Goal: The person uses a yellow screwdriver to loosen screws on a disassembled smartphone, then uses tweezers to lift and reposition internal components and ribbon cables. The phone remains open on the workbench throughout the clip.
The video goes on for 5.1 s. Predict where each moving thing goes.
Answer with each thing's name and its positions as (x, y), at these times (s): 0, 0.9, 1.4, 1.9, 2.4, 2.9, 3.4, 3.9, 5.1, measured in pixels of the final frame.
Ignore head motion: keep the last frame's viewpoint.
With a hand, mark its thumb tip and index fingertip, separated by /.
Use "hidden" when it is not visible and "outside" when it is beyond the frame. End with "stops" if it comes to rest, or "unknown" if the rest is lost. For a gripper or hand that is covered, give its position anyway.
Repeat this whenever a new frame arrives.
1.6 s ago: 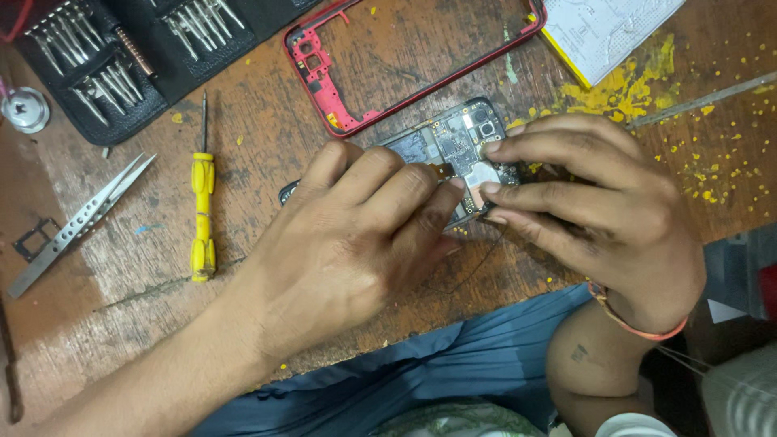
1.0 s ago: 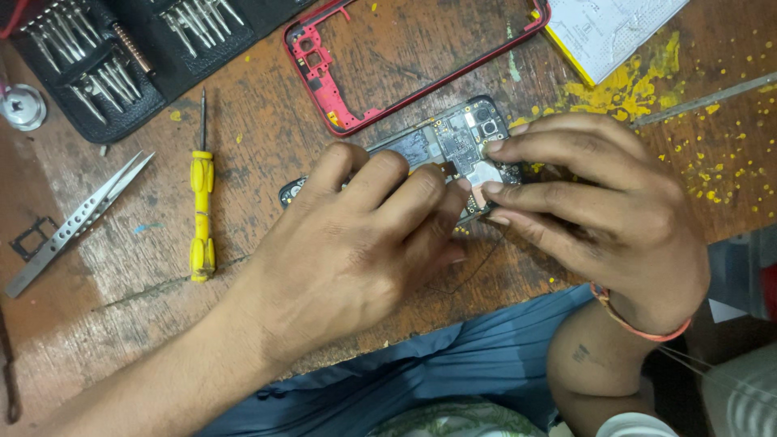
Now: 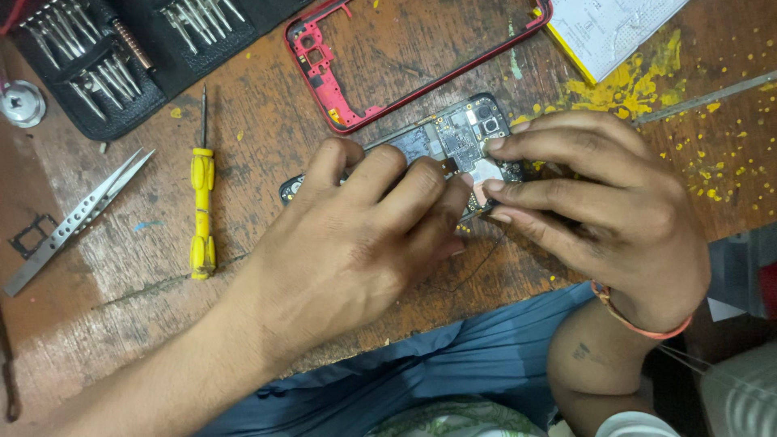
left hand: (442, 257)/(457, 179) (439, 264)/(448, 220) (446, 263)/(460, 188) (443, 257)/(463, 190) (430, 255)/(450, 190) (434, 267)/(443, 229) (407, 217)/(445, 151) (407, 219)/(438, 164) (405, 223)/(430, 175)
right hand: (500, 222)/(497, 183) (497, 222)/(501, 187) (495, 221)/(501, 189) (496, 222)/(499, 188) (498, 223)/(496, 187) (493, 225)/(501, 191) (496, 229)/(500, 194) (495, 225)/(506, 198) (496, 226)/(499, 193)

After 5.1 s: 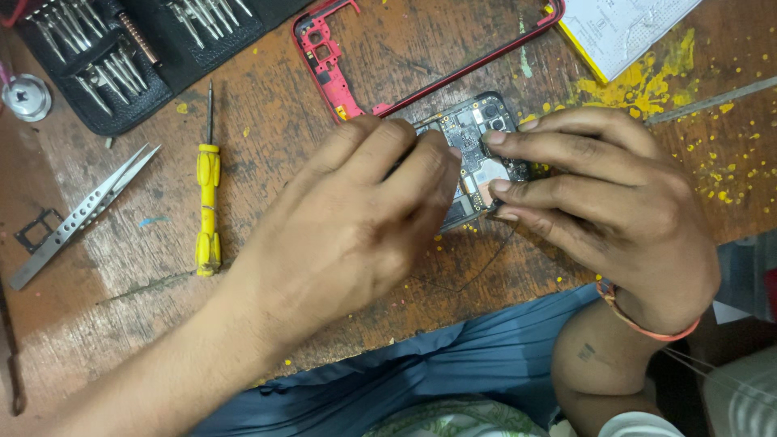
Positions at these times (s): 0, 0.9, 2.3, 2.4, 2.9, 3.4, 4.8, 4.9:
left hand: (413, 217)/(439, 169) (413, 222)/(437, 166) (416, 225)/(457, 158) (411, 229)/(452, 158) (419, 219)/(452, 156) (426, 222)/(457, 166) (375, 231)/(417, 169) (368, 244)/(400, 197)
right hand: (503, 222)/(507, 189) (503, 216)/(516, 187) (504, 213)/(516, 188) (505, 214)/(515, 187) (505, 214)/(515, 187) (504, 216)/(522, 191) (509, 215)/(505, 179) (515, 211)/(497, 177)

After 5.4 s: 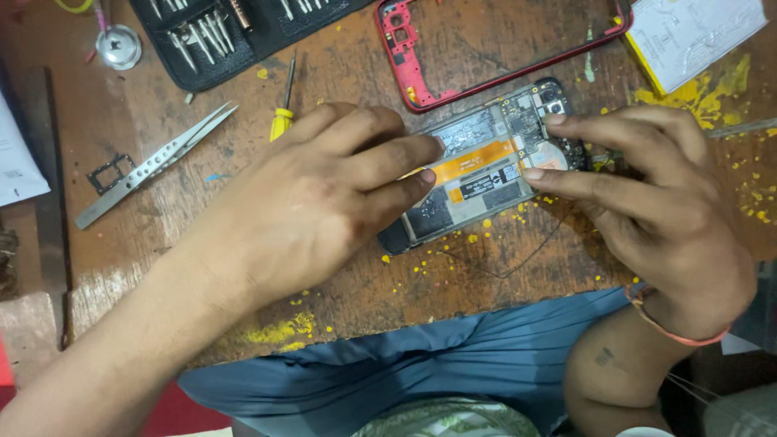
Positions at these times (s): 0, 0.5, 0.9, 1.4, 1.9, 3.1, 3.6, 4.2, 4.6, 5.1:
left hand: (376, 229)/(418, 183) (431, 237)/(470, 182) (444, 227)/(448, 202) (417, 233)/(467, 188) (441, 239)/(495, 182) (436, 247)/(475, 203) (462, 244)/(511, 174) (473, 233)/(519, 168) (386, 201)/(450, 156) (400, 212)/(431, 190)
right hand: (580, 191)/(536, 170) (580, 193)/(536, 172) (578, 195)/(530, 170) (576, 193)/(533, 169) (564, 191)/(554, 156) (576, 194)/(554, 159) (584, 192)/(555, 167) (598, 200)/(547, 169) (580, 184)/(526, 185) (584, 187)/(529, 173)

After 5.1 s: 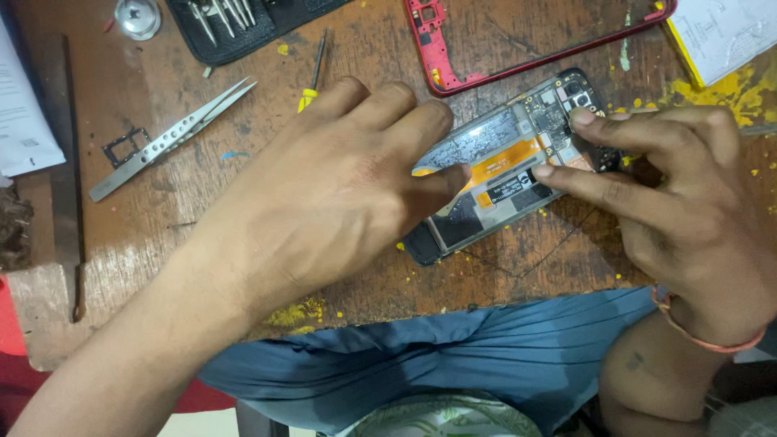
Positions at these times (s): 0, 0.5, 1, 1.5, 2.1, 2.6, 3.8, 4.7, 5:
disassembled smartphone: (497, 166) (493, 167) (488, 166) (491, 162) (495, 163) (494, 163) (483, 156) stops
thin black antenna cable: (561, 243) (561, 243) (561, 243) (561, 243) (561, 243) (561, 243) (561, 243) (517, 243) (517, 236)
left hand: (419, 202)/(450, 182) (450, 205)/(476, 164) (478, 189)/(520, 130) (468, 191)/(516, 141) (438, 207)/(506, 150) (402, 201)/(464, 179) (488, 299)/(488, 260) (320, 105)/(317, 104) (322, 121)/(332, 112)
right hand: (603, 186)/(548, 169) (596, 183)/(539, 179) (604, 189)/(539, 174) (609, 176)/(546, 148) (601, 174)/(546, 146) (611, 170)/(543, 142) (621, 276)/(637, 219) (516, 270)/(516, 251) (530, 269)/(521, 245)

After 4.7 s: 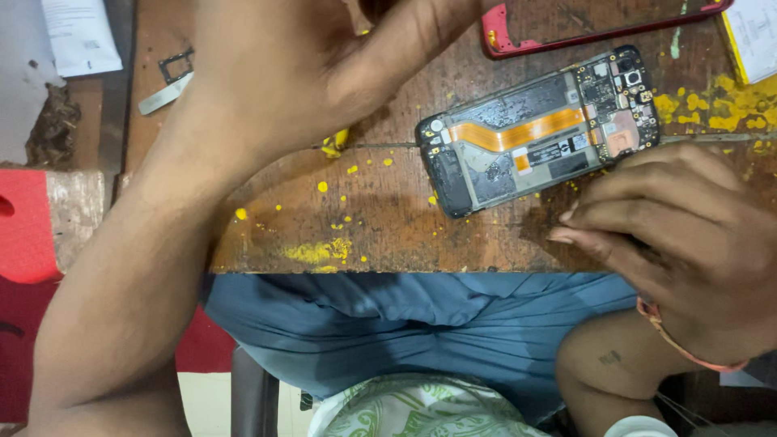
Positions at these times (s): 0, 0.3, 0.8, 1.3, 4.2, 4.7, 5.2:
thin black antenna cable: (571, 218) (569, 214) (582, 205) (586, 201) (599, 204) (599, 204) (604, 209)
left hand: (441, 10)/(430, 15) (444, 25)/(447, 24) (467, 39)/(468, 37) (467, 117)/(471, 89) unknown
right hand: (569, 242)/(576, 221) (581, 245)/(578, 219) (581, 237)/(590, 217) (590, 228)/(599, 189) (676, 214)/(688, 158) (651, 279)/(631, 207) (632, 238)/(622, 198)

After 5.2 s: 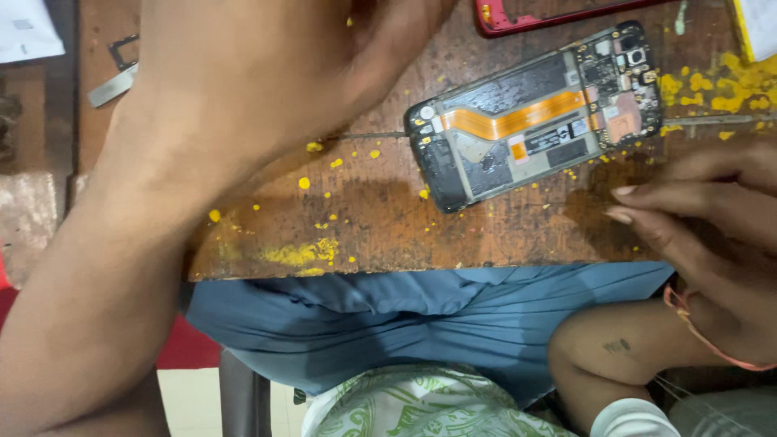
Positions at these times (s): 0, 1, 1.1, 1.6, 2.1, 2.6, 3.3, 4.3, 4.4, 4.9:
thin black antenna cable: (603, 204) (675, 169) (696, 171) (609, 201) (595, 185) (596, 179) (560, 170) (595, 170) stops
left hand: (428, 20)/(401, 19) (519, 91)/(589, 3) (514, 68)/outside (542, 273)/(547, 192) (525, 220)/(518, 192) (498, 199)/(484, 185) (474, 163)/(470, 146) (454, 27)/(449, 41) (460, 26)/(455, 39) (483, 69)/(487, 40)
right hand: (632, 234)/(625, 194) (668, 237)/(688, 202) (687, 226)/(710, 189) (616, 192)/(649, 184) (571, 179)/(600, 179) (579, 180)/(604, 175) (554, 198)/(566, 177) (602, 197)/(600, 170) (598, 193)/(599, 169) (603, 209)/(593, 180)

